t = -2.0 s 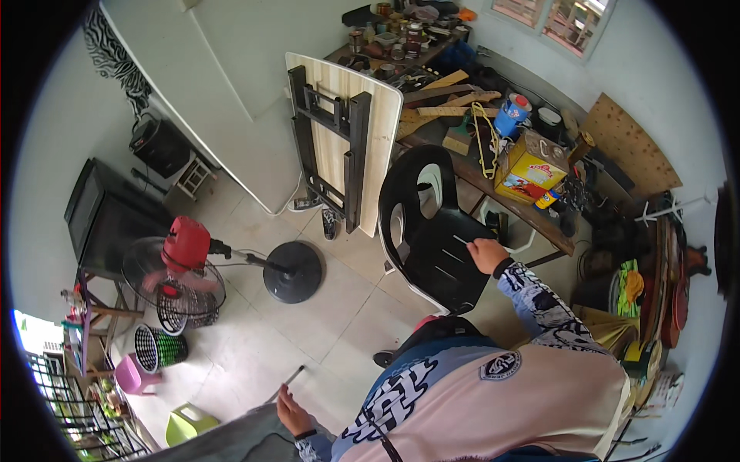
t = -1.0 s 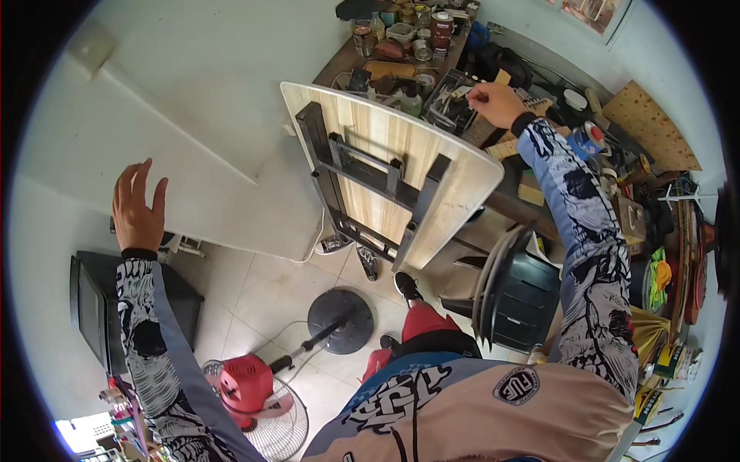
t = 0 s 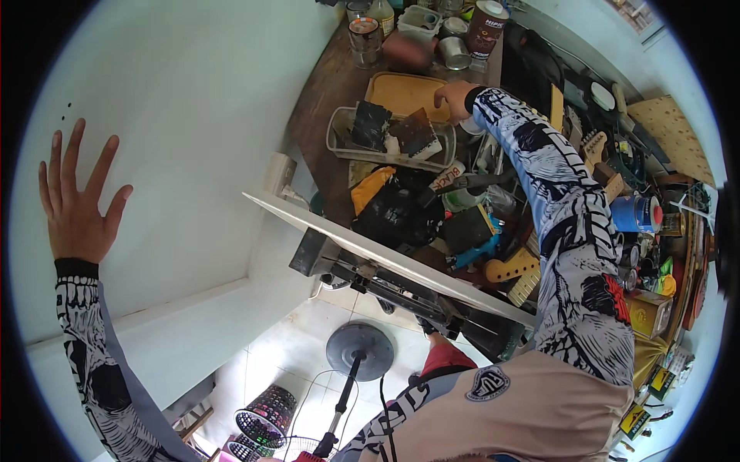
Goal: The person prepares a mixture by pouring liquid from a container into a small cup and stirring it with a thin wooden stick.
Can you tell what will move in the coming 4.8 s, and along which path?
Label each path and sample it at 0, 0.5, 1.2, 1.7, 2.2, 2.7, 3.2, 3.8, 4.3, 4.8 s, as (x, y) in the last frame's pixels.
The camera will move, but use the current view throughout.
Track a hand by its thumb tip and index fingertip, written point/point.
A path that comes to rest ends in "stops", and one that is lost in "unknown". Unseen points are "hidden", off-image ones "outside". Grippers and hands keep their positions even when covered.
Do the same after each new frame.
thin wooden stick: hidden hidden hidden (605, 150) (577, 447) (595, 453) (610, 450) (594, 444) (601, 442) (608, 450)
orange ice cream tub lid: (407, 95) (403, 92) (403, 51) (403, 51) (403, 51) hidden hidden hidden hidden hidden
left hand: (124, 180)/(114, 130) (130, 188)/(120, 135) (133, 187)/(123, 134) (138, 167)/(117, 115) (566, 440)/(573, 432) (591, 446)/(598, 441) (677, 381)/(684, 380) (677, 336)/(670, 350) (669, 342)/(667, 348) (696, 349)/(694, 359)
right hand: (454, 125)/(440, 106) (446, 118)/(434, 100) (447, 112)/(449, 106) (637, 176)/(637, 168) (581, 459)/(584, 456) (596, 461)/(599, 460) (606, 456)/(607, 456) (594, 455)/(589, 457) (602, 453)/(597, 454) (608, 460)/outside

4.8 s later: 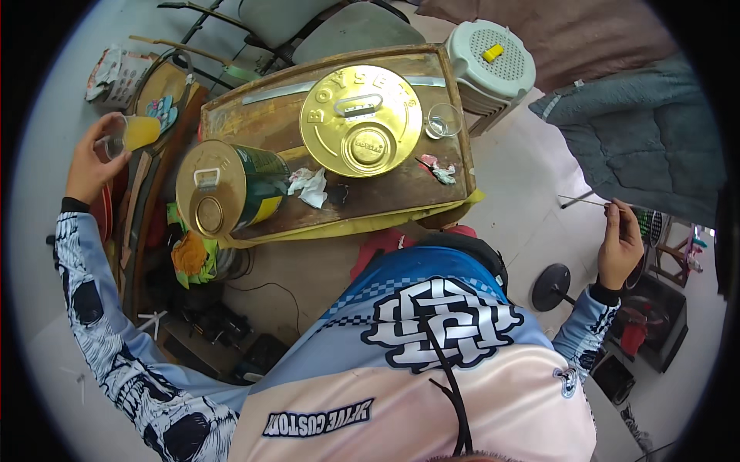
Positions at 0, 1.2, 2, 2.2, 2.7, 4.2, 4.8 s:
thin wooden stick: (585, 201) (452, 204) (452, 167) (454, 165) (452, 165) (408, 176) (440, 170)
plastic cup of yellow liquid: (131, 135) (411, 189) (412, 185) stops
left hand: (125, 154)/(121, 114) (418, 204)/(399, 171) (425, 199)/(393, 169) (426, 199)/(392, 168) (427, 201)/(393, 168) (419, 197)/(394, 170) (420, 195)/(394, 169)
right hand: (613, 210)/(613, 201) (474, 210)/(473, 199) (477, 158)/(476, 145) (478, 156)/(478, 142) (473, 158)/(472, 144) (418, 177)/(416, 169) (458, 158)/(458, 146)

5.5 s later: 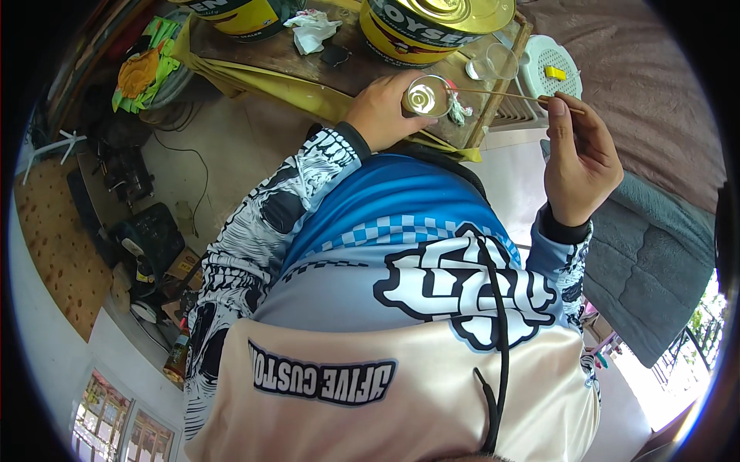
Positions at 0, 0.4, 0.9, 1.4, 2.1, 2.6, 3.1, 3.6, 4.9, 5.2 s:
thin wooden stick: (511, 96) (508, 98) (433, 91) (430, 94) (426, 97) (457, 97) (512, 91) (517, 93) (446, 96) (452, 92)
right hand: (552, 102)/(555, 93) (542, 103)/(548, 93) (443, 95)/(446, 86) (443, 96)/(445, 91) (442, 96)/(443, 87) (486, 89)/(487, 85) (552, 96)/(555, 87) (558, 101)/(562, 92) (463, 96)/(466, 87) (477, 88)/(481, 81)

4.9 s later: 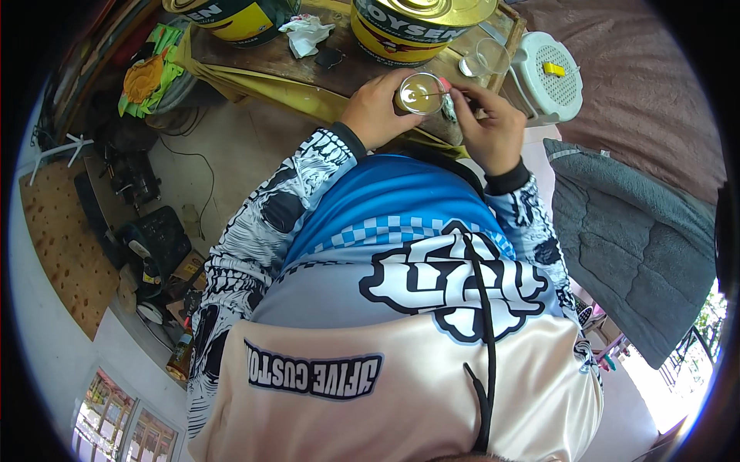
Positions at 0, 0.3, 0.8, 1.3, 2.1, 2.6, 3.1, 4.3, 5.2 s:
thin wooden stick: (439, 95) (446, 91) (505, 85) (507, 85) (431, 90) (431, 90) (433, 87) (505, 87) (429, 101)
right hand: (457, 94)/(459, 86) (470, 86)/(474, 79) (547, 87)/(550, 78) (551, 90)/(554, 79) (437, 97)/(437, 90) (438, 93)/(440, 87) (445, 86)/(448, 81) (547, 88)/(548, 80) (456, 107)/(461, 93)

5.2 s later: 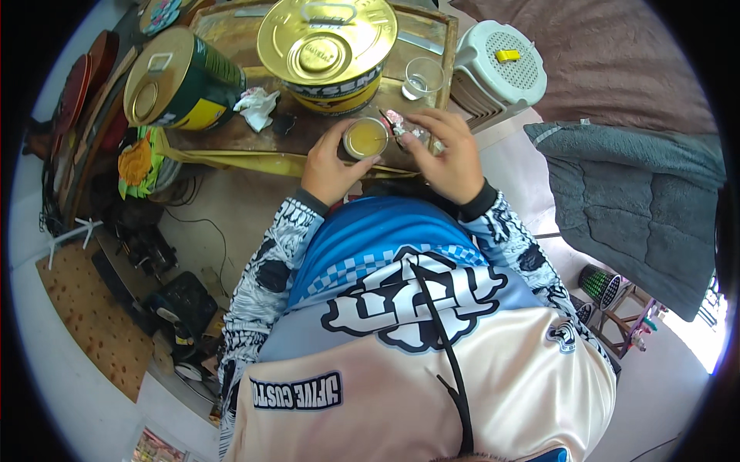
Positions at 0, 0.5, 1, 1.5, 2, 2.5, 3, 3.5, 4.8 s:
thin wooden stick: (386, 139) (382, 153) (432, 145) (483, 157) (498, 158) (505, 157) (511, 157) (514, 156) (505, 148)
plastic cup of yellow liquid: (364, 140) (361, 144) (402, 137) (446, 140) (460, 139) (468, 138) (473, 136) (474, 135) (465, 129)
plastic cup of clear liquid: (421, 79) (417, 82) (481, 86) (526, 115) (535, 117) (539, 119) (548, 122) (559, 123) (562, 75)
left hand: (374, 158)/(356, 120) (371, 163)/(349, 123) (405, 166)/(393, 109) (444, 178)/(443, 106) (456, 176)/(458, 100) (473, 179)/(465, 101) (476, 179)/(469, 99) (471, 177)/(468, 95) (460, 170)/(460, 90)
right hand: (409, 140)/(410, 124) (402, 101)/(424, 65) (471, 108)/(475, 53) (518, 132)/(513, 73) (522, 126)/(514, 72) (526, 130)/(516, 75) (529, 128)/(519, 74) (532, 127)/(522, 74) (519, 103)/(516, 31)

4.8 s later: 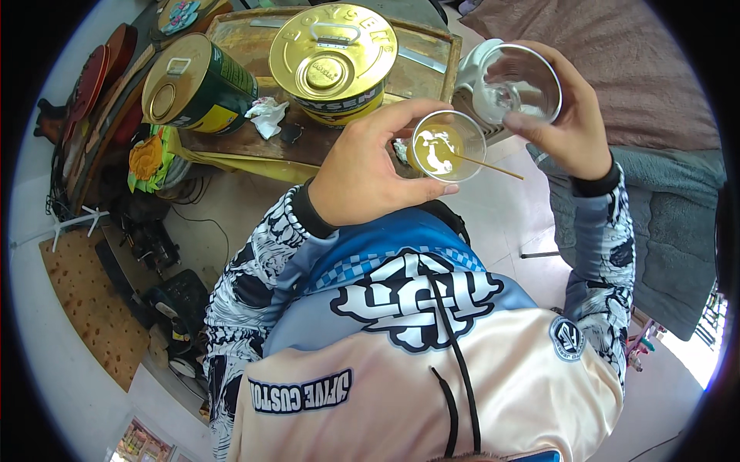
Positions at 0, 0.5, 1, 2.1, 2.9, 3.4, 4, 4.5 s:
thin wooden stick: (487, 166) (401, 154) (393, 155) (402, 156) (415, 148) (429, 139) (422, 151) (435, 134)
plastic cup of yellow liquid: (446, 147) (371, 150) (364, 153) (399, 151) (412, 142) (418, 140) stops
plastic cup of clear liquid: (515, 88) (415, 81) stops
left hand: (440, 188)/(443, 108) (378, 181)/(364, 123) (370, 182)/(354, 128) (400, 183)/(394, 120) (409, 176)/(410, 108) (421, 177)/(416, 106) stops
right hand: (501, 121)/(499, 46) (406, 92)/(426, 70) (436, 103)/(463, 77) (418, 151)/(417, 138) (432, 152)/(431, 140) (449, 137)/(450, 125) (443, 146)/(444, 134) (454, 130)/(454, 116)

